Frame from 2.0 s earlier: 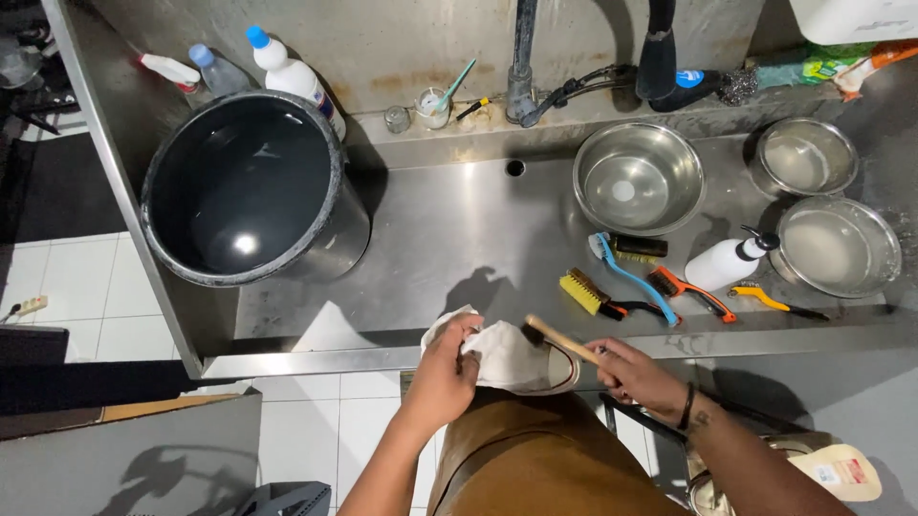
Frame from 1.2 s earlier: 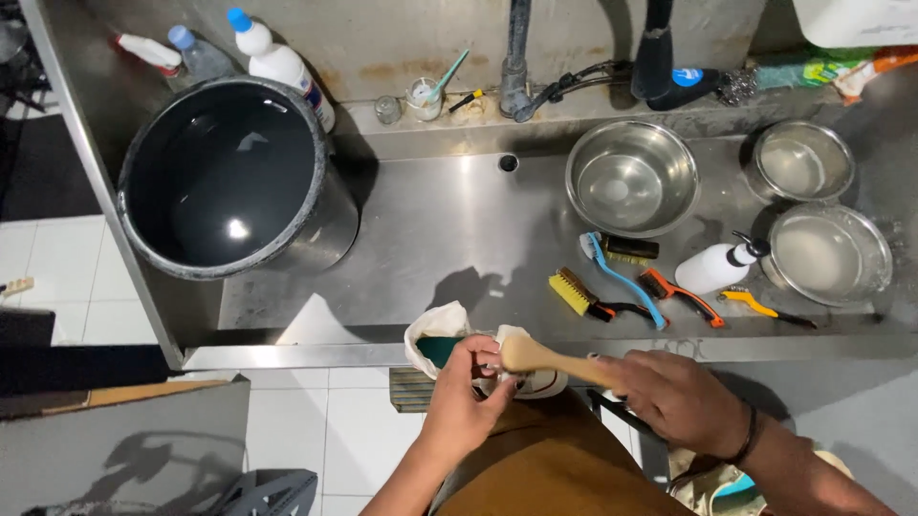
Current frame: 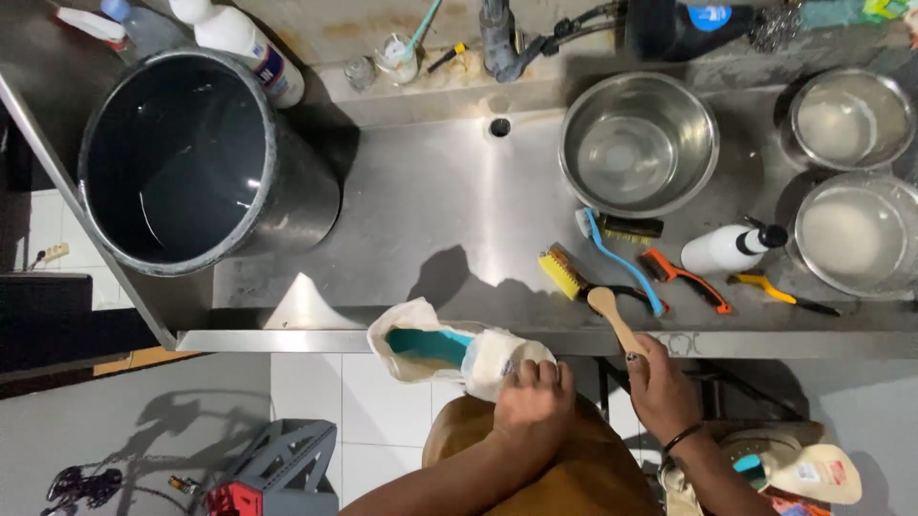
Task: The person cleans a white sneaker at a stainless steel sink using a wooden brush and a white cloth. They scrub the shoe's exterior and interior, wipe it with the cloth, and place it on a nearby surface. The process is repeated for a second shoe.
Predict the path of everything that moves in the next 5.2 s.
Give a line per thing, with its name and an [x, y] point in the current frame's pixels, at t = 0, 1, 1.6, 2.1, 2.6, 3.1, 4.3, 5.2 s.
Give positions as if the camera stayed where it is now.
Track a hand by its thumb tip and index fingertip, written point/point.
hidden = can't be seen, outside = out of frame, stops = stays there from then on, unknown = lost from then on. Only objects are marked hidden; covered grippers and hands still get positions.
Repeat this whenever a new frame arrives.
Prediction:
white high-top sneaker: [462, 355] [463, 368] [443, 355] [440, 345] [437, 337] [445, 334] stops
wooden-handled brush: [617, 322] [663, 336] stops
white tissue sheet: hidden hidden hidden hidden outside outside [570, 503] [512, 427]
left hand: [556, 382]/[556, 369] [440, 372]/[444, 347] [391, 351]/[403, 322] unknown
right hand: [633, 361]/[638, 339] [668, 378]/[676, 367] [708, 461]/[722, 448] outside outside outside [595, 484]/[576, 385] [579, 428]/[555, 383]

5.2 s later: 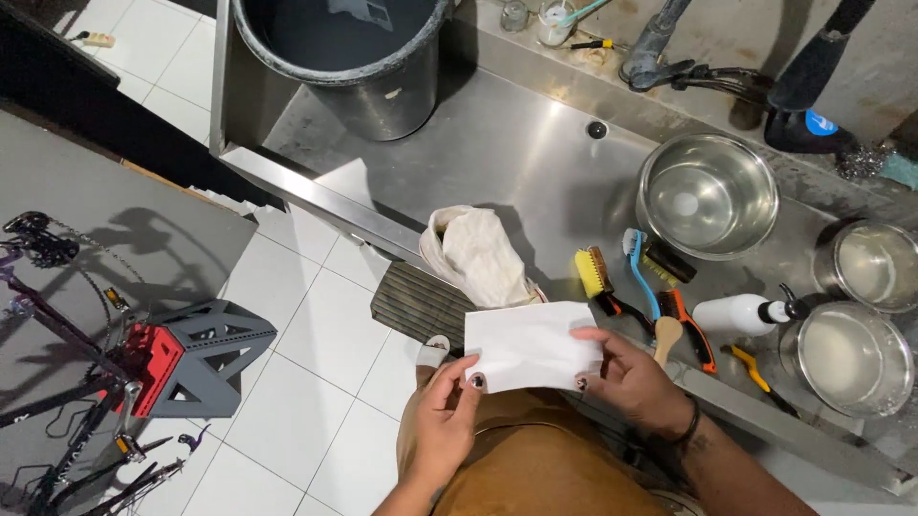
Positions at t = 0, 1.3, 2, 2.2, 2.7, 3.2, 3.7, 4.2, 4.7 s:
wooden-handled brush: [664, 344] [664, 344] [663, 351] [665, 349] [533, 329] [537, 340] [699, 223] [624, 263] [570, 286]
white tissue sheet: [532, 345] [519, 304] [521, 310] [521, 310] [510, 313] [516, 315] [531, 307] [544, 295] [544, 302]
left hand: [473, 382]/[479, 360] [491, 322]/[481, 315] [399, 274]/[396, 251] [409, 277]/[431, 214] [426, 262]/[445, 193] [426, 263]/[445, 225] [432, 275]/[436, 235] [443, 285]/[446, 248] [447, 295]/[444, 252]
right hand: [581, 379]/[574, 337] [520, 328]/[518, 314] [635, 372]/[678, 364] [653, 370]/[675, 357] [529, 366]/[546, 350] [524, 367]/[546, 358] [687, 244]/[694, 237] [636, 300]/[645, 281] [578, 325]/[587, 306]

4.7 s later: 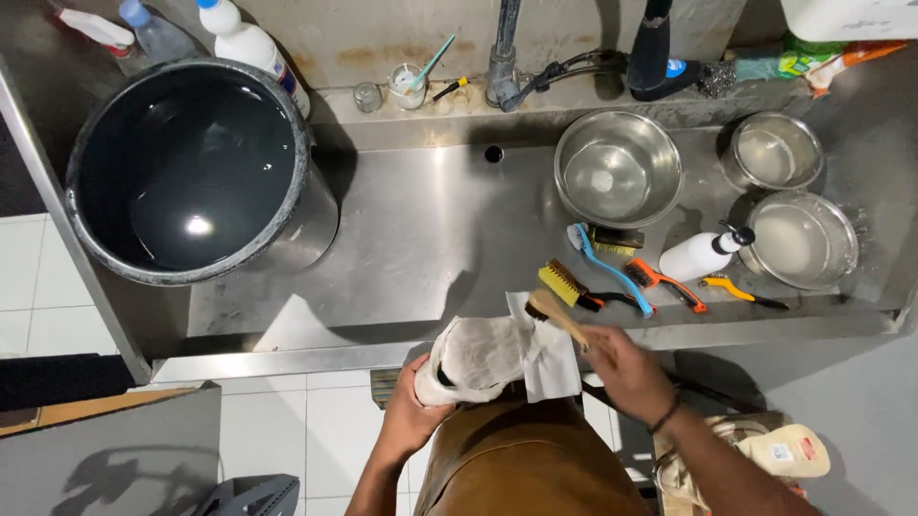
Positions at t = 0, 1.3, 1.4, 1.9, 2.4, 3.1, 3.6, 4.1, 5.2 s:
white high-top sneaker: [479, 358] [492, 350] [491, 349] [488, 353] [481, 345] [458, 326] [476, 282] [487, 245] [491, 218]
wooden-handled brush: [559, 318] [591, 330] [583, 334] [580, 335] [546, 355] [637, 200] [600, 204] [597, 231] [635, 313]
white tissue sheet: [546, 348] [556, 355] [555, 354] [557, 347] [547, 318] [521, 288] [537, 233] [544, 189] [591, 175]
left hand: [461, 401]/[433, 356] [463, 398]/[437, 351] [464, 397]/[437, 351] [474, 406]/[442, 371] [484, 398]/[454, 371] [466, 391]/[449, 411] [501, 344]/[460, 329] [508, 308]/[472, 296] [477, 281]/[444, 229]
right hand: [589, 355]/[585, 331] [607, 375]/[605, 345] [601, 374]/[600, 347] [598, 383]/[598, 362] [545, 400]/[550, 372] [640, 229]/[646, 223] [623, 234]/[580, 205] [611, 272]/[613, 238] [651, 342]/[652, 337]

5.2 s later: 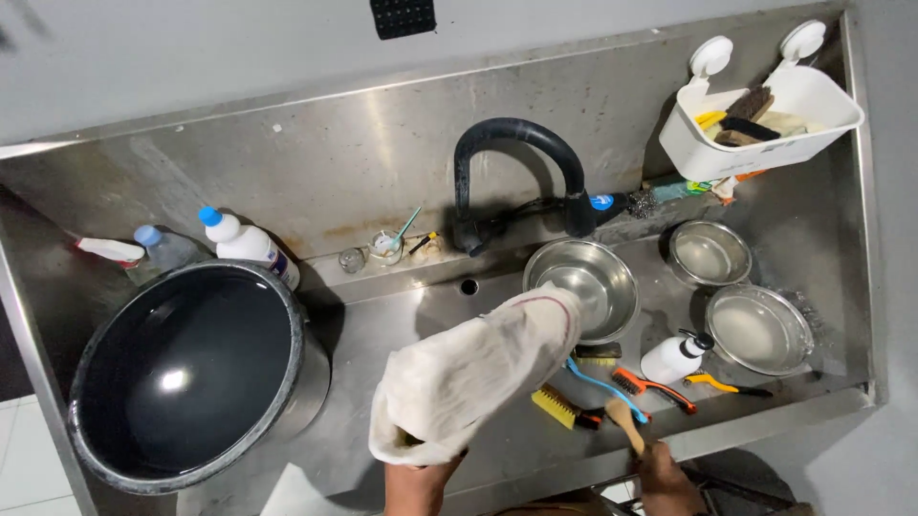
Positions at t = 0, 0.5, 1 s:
white high-top sneaker: [470, 373] [464, 404] [429, 444]
wooden-handled brush: [627, 426] [662, 431] [667, 462]
white tissue sheet: [549, 321] [529, 376] [485, 408]
left hand: [467, 440]/[429, 390] [432, 470]/[397, 415] outside/[361, 455]
right hand: [650, 455]/[650, 448] [673, 462]/[685, 461] [651, 430]/[659, 416]

